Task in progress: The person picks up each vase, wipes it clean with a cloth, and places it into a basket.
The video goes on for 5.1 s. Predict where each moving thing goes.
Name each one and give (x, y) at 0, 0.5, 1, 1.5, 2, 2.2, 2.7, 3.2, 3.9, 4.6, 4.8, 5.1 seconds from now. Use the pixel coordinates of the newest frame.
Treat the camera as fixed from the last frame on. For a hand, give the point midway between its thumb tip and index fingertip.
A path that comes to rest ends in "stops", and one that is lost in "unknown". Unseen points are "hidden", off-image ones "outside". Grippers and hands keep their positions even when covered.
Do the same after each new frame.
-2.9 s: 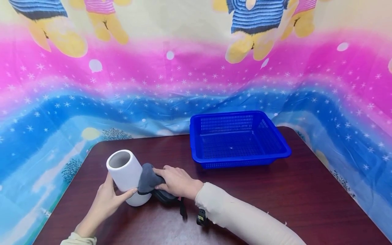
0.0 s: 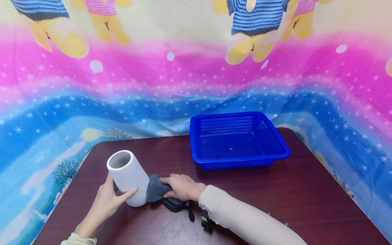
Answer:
dark gray cloth: (161, 192) (163, 184) (159, 174) (156, 169) (150, 167) (147, 167) (146, 169) (146, 169) (147, 170) (147, 171) stops
right hand: (162, 189) (163, 180) (160, 170) (157, 164) (150, 162) (148, 162) (147, 164) (146, 166) (146, 167) (146, 169) stops

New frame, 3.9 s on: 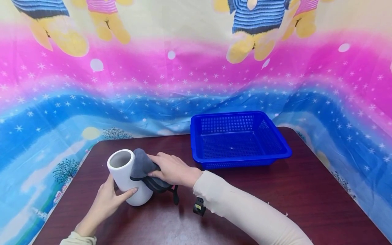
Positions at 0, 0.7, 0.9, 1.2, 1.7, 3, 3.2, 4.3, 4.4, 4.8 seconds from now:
dark gray cloth: (147, 169) (147, 171) (147, 171) (148, 172) (150, 176) (156, 184) (156, 184) (160, 190) stops
right hand: (146, 166) (146, 168) (147, 169) (147, 171) (149, 173) (156, 180) (156, 180) (161, 187) stops

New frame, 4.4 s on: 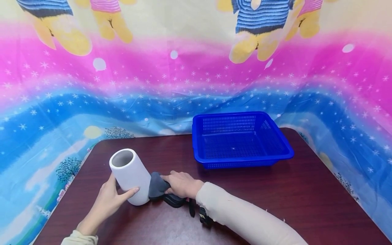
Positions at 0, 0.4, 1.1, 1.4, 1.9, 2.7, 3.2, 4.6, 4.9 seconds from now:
dark gray cloth: (162, 189) (163, 189) (164, 188) (165, 185) (166, 179) (160, 170) (153, 165) (148, 170) (149, 170)
right hand: (163, 186) (163, 186) (164, 184) (166, 181) (166, 174) (160, 165) (153, 160) (148, 168) (148, 169)

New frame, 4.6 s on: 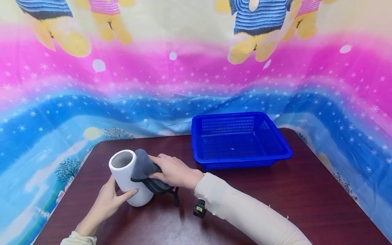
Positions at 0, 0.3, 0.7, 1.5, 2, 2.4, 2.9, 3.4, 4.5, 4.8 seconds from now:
dark gray cloth: (148, 170) (148, 171) (149, 172) (151, 177) (156, 184) (156, 184) (158, 186) (159, 187) (161, 189) (162, 188)
right hand: (147, 168) (148, 169) (148, 171) (152, 174) (157, 180) (156, 181) (159, 182) (159, 184) (163, 185) (163, 184)

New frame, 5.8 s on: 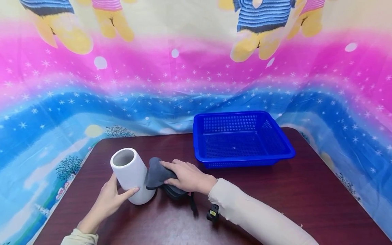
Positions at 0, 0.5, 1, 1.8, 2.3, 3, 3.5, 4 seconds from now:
dark gray cloth: (162, 178) (157, 171) (147, 167) (148, 171) (149, 173) (153, 179) (157, 184) (160, 187)
right hand: (163, 173) (158, 167) (149, 163) (149, 168) (150, 170) (155, 176) (159, 180) (163, 183)

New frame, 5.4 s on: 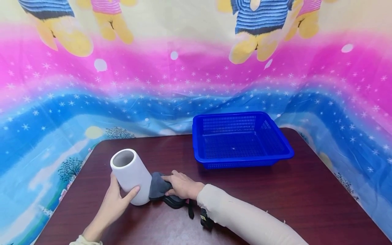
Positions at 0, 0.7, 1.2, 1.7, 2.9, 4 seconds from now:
dark gray cloth: (163, 189) (163, 189) (163, 189) (162, 189) (163, 189) (161, 177)
right hand: (163, 187) (163, 187) (164, 187) (164, 187) (164, 187) (162, 172)

